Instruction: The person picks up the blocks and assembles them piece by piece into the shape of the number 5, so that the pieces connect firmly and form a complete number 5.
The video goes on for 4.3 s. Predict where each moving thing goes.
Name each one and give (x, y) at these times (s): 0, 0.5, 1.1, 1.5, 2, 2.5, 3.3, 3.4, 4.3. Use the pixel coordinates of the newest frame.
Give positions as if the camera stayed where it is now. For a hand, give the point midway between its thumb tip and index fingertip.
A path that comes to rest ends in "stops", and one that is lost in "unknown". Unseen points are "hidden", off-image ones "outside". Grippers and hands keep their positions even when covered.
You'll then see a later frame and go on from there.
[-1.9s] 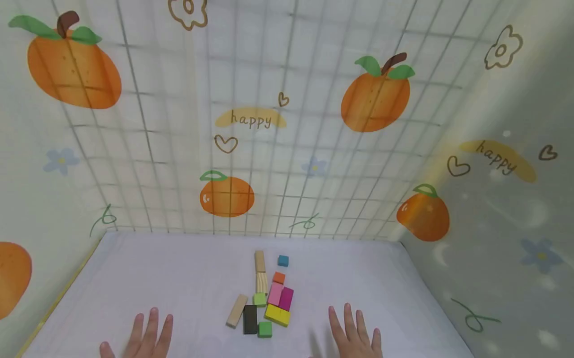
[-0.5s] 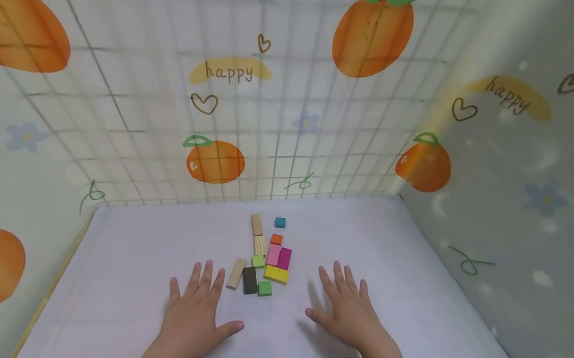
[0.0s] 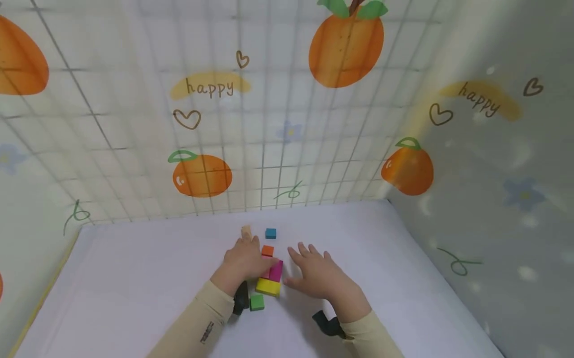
plain wooden long block: (247, 232) (247, 232) (251, 235) (253, 235) (255, 235) (258, 235) (265, 236) stops
left hand: (285, 246) (280, 251) (276, 244) (271, 247) (277, 250) (276, 251) (278, 248) (279, 248) (278, 240)
right hand: (305, 262) (291, 245) (285, 237) (285, 238) (285, 239) (287, 236) (292, 239) stops

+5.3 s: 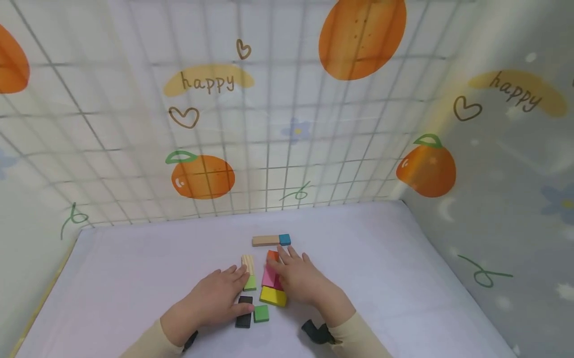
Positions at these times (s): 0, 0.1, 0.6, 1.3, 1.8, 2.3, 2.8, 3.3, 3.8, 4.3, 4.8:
striped wood-grain block: (248, 265) (247, 264) (240, 252) (243, 246) stops
light pink block: (268, 276) (268, 276) (268, 276) (268, 276) (268, 276) (268, 276) (268, 276) (268, 276) (268, 276) (261, 272) (252, 268)
left hand: (272, 287) (271, 285) (266, 269) (272, 260) (275, 259) unknown

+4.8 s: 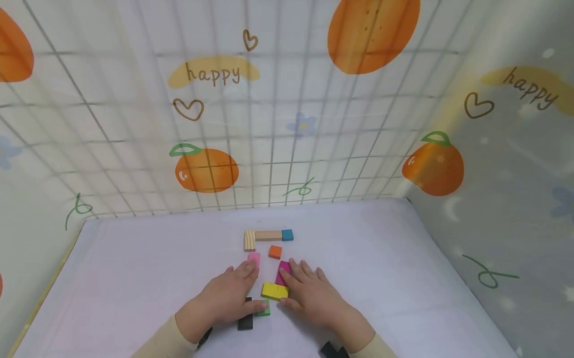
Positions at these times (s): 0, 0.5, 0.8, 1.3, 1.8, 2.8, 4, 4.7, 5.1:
yellow block: (274, 291) (274, 291) (274, 291) (274, 291) (274, 291) (270, 291) (348, 301) stops
light green square block: (249, 283) (249, 283) (249, 283) (249, 283) (249, 283) (249, 283) (304, 310) stops
dark brown block: (246, 314) (246, 314) (246, 314) (246, 314) (246, 314) (246, 314) (294, 332) stops
green square block: (263, 307) (263, 307) (263, 307) (263, 307) (263, 307) (263, 307) (308, 333) stops

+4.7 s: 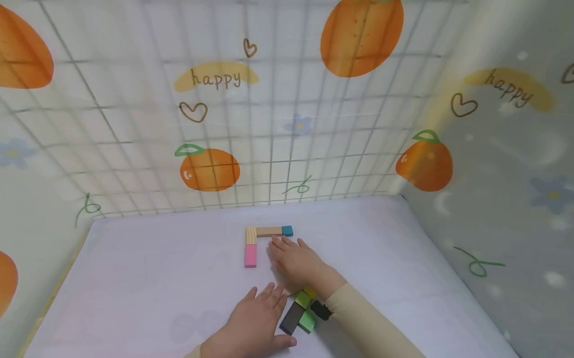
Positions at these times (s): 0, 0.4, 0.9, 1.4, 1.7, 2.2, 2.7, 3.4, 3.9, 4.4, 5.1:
plain wooden long block: (285, 291) (286, 287) (284, 283) (284, 269) (281, 265) (272, 267) (269, 265) stops
magenta block: hidden (291, 270) (313, 281) hidden hidden hidden (326, 281) stops
left hand: (307, 311) (305, 310) (302, 302) (304, 288) (304, 289) (303, 291) (299, 287) (295, 286) (295, 288) (293, 285) (288, 276)
right hand: (291, 253) (311, 266) (334, 279) (311, 281) (304, 275) (294, 269) (288, 269) unknown

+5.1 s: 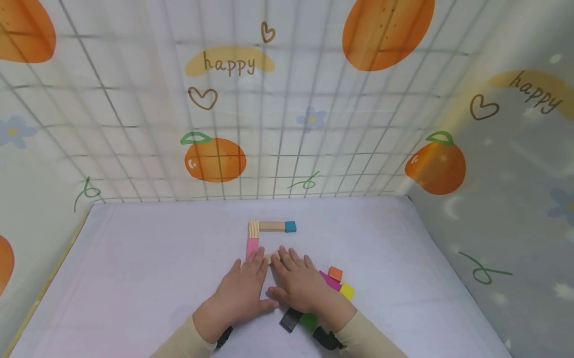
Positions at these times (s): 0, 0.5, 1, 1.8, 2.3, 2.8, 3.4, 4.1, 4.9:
orange square block: (335, 273) (335, 273) (335, 273) (325, 267) (308, 261) (296, 254) stops
magenta block: (330, 281) (326, 280) (323, 280) (323, 280) (318, 280) hidden hidden hidden (318, 278)
left hand: (290, 273) (284, 252) (283, 253) unknown
right hand: (289, 268) (303, 261) (341, 261) (340, 271) (323, 265) (315, 257) (315, 256) (321, 257) (338, 283)

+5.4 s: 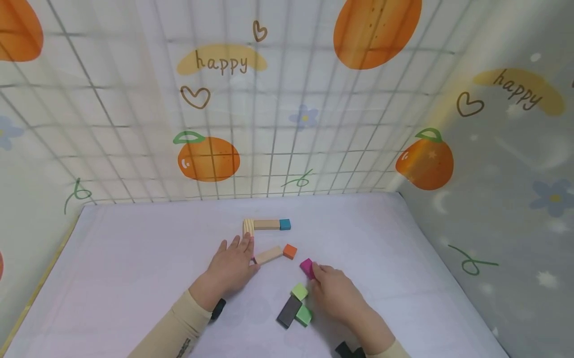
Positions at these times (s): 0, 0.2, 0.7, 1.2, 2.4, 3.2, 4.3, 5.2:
light green square block: (300, 291) (300, 291) (300, 291) (300, 291) (300, 291) (300, 291) (268, 309) (268, 307)
dark brown block: (289, 311) (289, 311) (289, 311) (289, 311) (289, 311) (289, 311) (272, 337) (276, 326)
right hand: (328, 270) (328, 272) (320, 275) (311, 278) (309, 279) (321, 290) (293, 328) (290, 345)

